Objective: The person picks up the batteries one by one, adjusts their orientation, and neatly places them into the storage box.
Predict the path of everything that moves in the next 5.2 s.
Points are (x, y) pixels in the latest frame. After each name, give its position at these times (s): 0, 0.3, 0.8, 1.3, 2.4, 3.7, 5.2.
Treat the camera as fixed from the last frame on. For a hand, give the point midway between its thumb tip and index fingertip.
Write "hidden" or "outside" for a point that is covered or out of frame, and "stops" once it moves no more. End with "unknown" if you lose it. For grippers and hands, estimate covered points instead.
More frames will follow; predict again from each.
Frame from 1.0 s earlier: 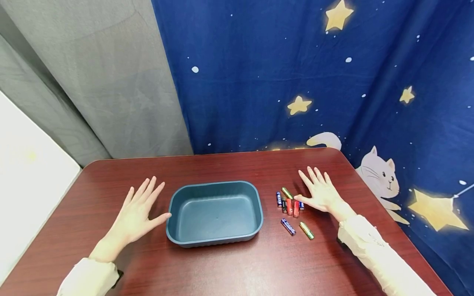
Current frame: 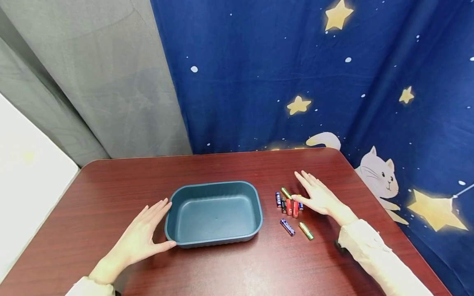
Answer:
green battery: (306, 231) (306, 231) (306, 231) (306, 231) (306, 231) (300, 202) (225, 190)
right hand: (291, 185) (291, 188) (300, 198) (304, 217) (302, 233) (296, 205) (220, 191)

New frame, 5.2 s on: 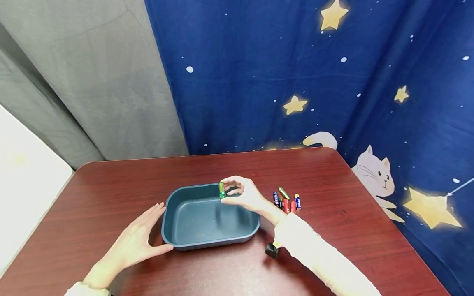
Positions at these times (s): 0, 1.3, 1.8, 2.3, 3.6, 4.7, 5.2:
green battery: (222, 191) (183, 214) (178, 218) (176, 220) (177, 224) stops
right hand: (218, 192) (177, 216) (172, 223) (170, 226) (212, 202) (286, 210) (286, 220)

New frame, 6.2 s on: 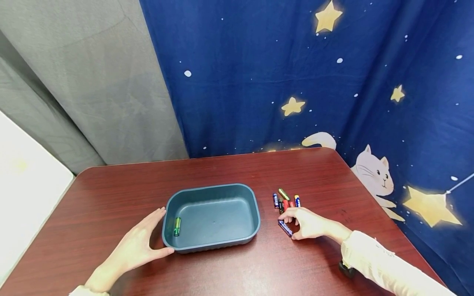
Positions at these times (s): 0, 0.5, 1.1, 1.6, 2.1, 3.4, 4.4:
dark blue battery: (285, 228) (285, 228) (283, 214) (278, 201) (263, 195) (216, 202) (192, 209)
right hand: (282, 229) (282, 230) (279, 216) (274, 203) (258, 198) (211, 204) (186, 211)

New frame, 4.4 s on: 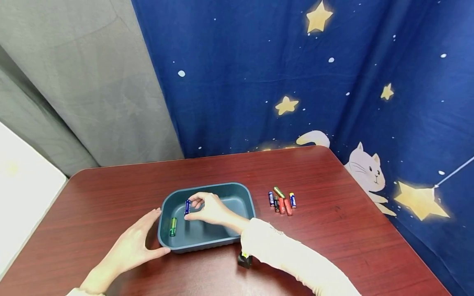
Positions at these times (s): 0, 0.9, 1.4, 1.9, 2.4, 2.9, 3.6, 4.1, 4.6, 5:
dark blue battery: (187, 208) (179, 224) stops
right hand: (182, 210) (173, 230) (173, 230) (172, 226) (176, 220) (198, 203) (246, 189) (276, 188) (291, 191) (294, 196)

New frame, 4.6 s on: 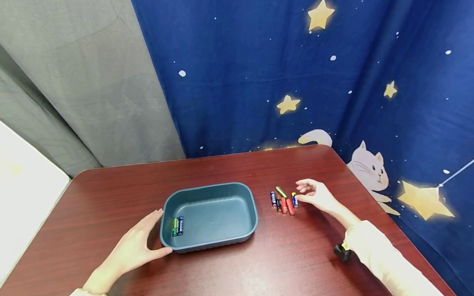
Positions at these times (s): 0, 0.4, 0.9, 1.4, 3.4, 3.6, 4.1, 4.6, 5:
blue battery with yellow tip: (295, 200) (295, 200) (295, 200) (295, 199) (276, 187) (267, 186) (242, 186) (225, 190) (208, 196)
right hand: (292, 191) (296, 196) (293, 200) (291, 201) (271, 189) (262, 188) (237, 187) (220, 192) (204, 198)

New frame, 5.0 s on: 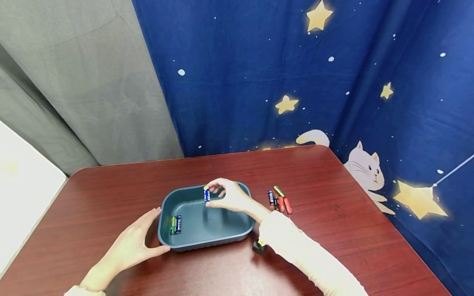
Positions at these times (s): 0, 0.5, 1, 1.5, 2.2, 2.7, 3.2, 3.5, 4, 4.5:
blue battery with yellow tip: (207, 194) (194, 205) (188, 213) (187, 219) (183, 221) stops
right hand: (202, 196) (188, 208) (182, 217) (182, 222) (177, 222) (184, 215) (210, 205) (230, 202) (259, 198) (283, 196)

